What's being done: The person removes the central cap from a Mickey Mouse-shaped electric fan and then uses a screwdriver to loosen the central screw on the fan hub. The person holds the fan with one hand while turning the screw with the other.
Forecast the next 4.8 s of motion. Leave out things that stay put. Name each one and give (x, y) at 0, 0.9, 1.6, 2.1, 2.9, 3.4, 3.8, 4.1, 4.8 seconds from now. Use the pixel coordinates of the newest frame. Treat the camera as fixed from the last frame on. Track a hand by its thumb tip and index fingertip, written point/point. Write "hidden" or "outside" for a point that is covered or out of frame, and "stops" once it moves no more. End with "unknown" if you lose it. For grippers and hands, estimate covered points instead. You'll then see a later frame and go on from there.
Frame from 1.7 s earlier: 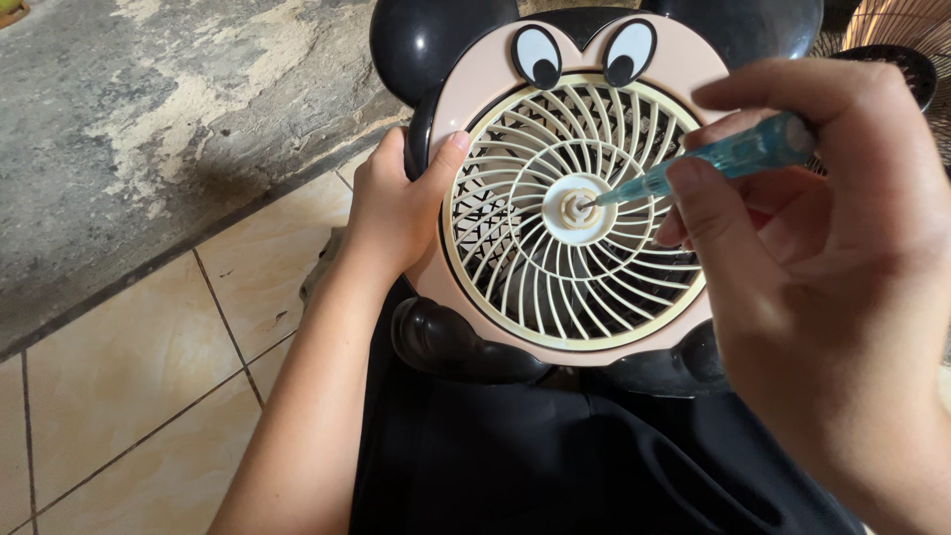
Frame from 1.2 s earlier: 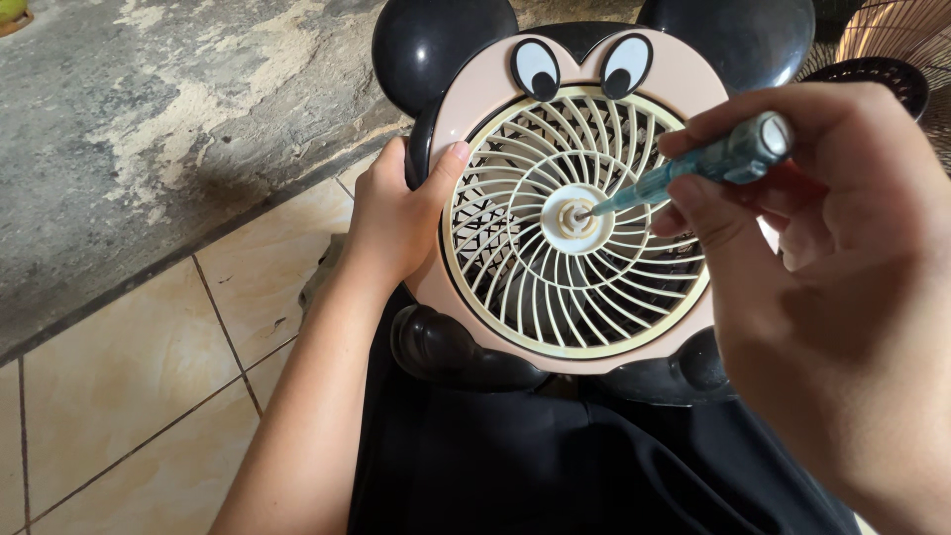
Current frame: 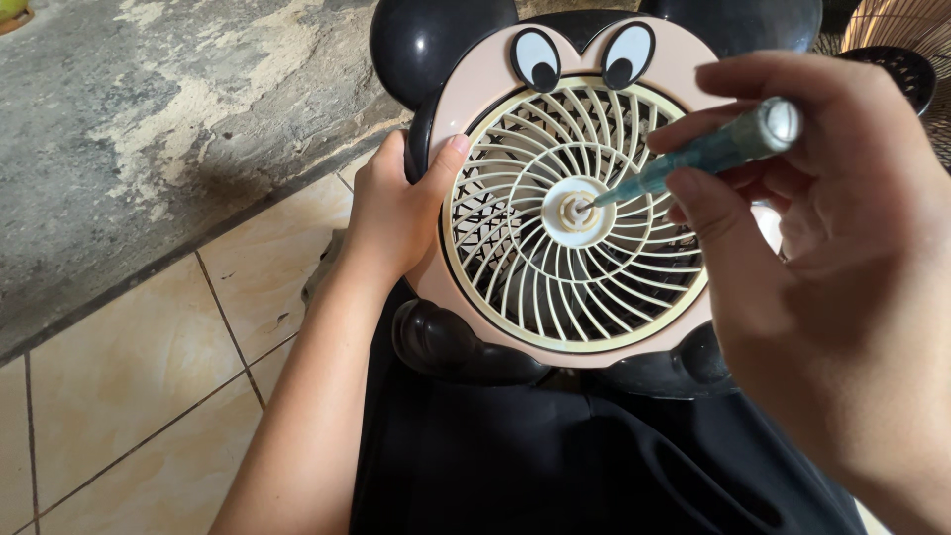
translucent blue screwdriver: (698, 159) (696, 154) (660, 153) (673, 160) (668, 153) (675, 153) (677, 138) (691, 140) (691, 138)
right hand: (680, 183)/(723, 74) (680, 171)/(723, 59) (637, 171)/(649, 58) (673, 178)/(695, 104) (665, 169)/(700, 82) (648, 162)/(692, 83) (668, 163)/(702, 77) (687, 160)/(721, 53) (691, 151)/(748, 40)

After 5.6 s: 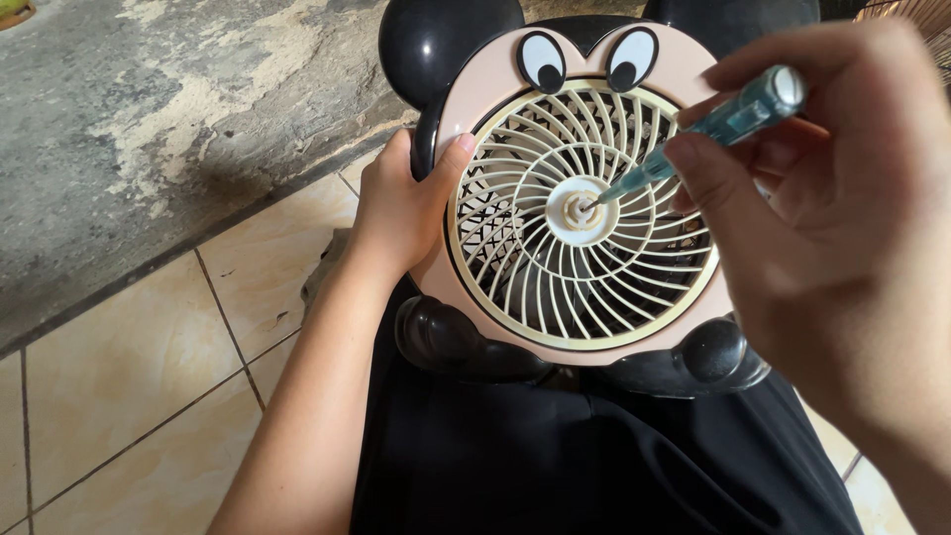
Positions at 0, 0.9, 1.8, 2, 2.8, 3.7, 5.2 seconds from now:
translucent blue screwdriver: (703, 138) (715, 143) (716, 159) (702, 168) (815, 96) (651, 196) (747, 194)
small cream plastic hub cap: (582, 210) (582, 210) (582, 210) (582, 210) (582, 210) (580, 211) (634, 204)
right hand: (680, 152)/(727, 73) (700, 134)/(750, 63) (686, 167)/(720, 117) (673, 191)/(698, 127) (819, 110)/(809, 79) (591, 226)/(600, 192) (651, 219)/(672, 202)

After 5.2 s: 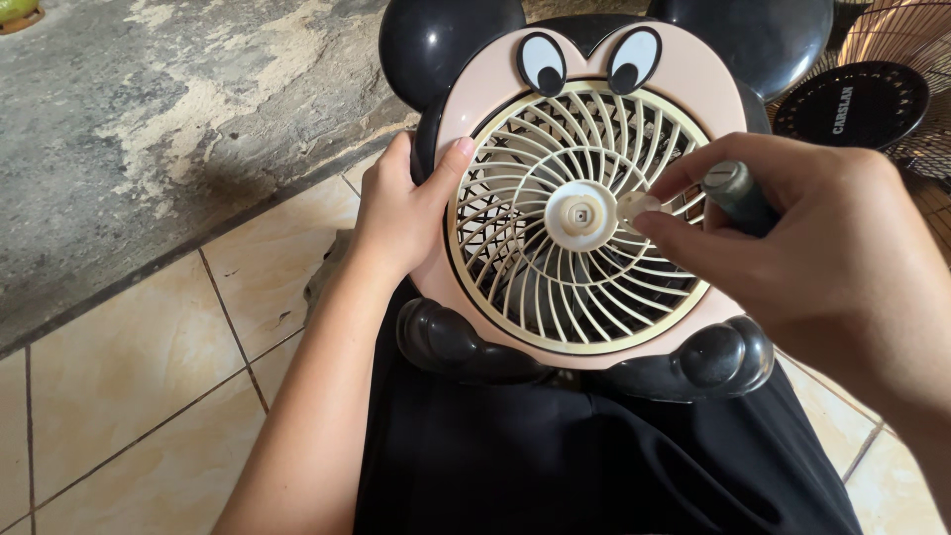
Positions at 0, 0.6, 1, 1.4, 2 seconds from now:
Mickey Mouse-shaped fan: (581, 201) (583, 200) (589, 202) (586, 206) (545, 200)
translucent blue screwdriver: (740, 201) (833, 201) outside outside outside
small cream plastic hub cap: (637, 210) (704, 212) (872, 202) outside (917, 421)
right hand: (648, 224)/(668, 208) (714, 218)/(735, 210) (883, 224)/(908, 232) outside (909, 424)/(938, 437)

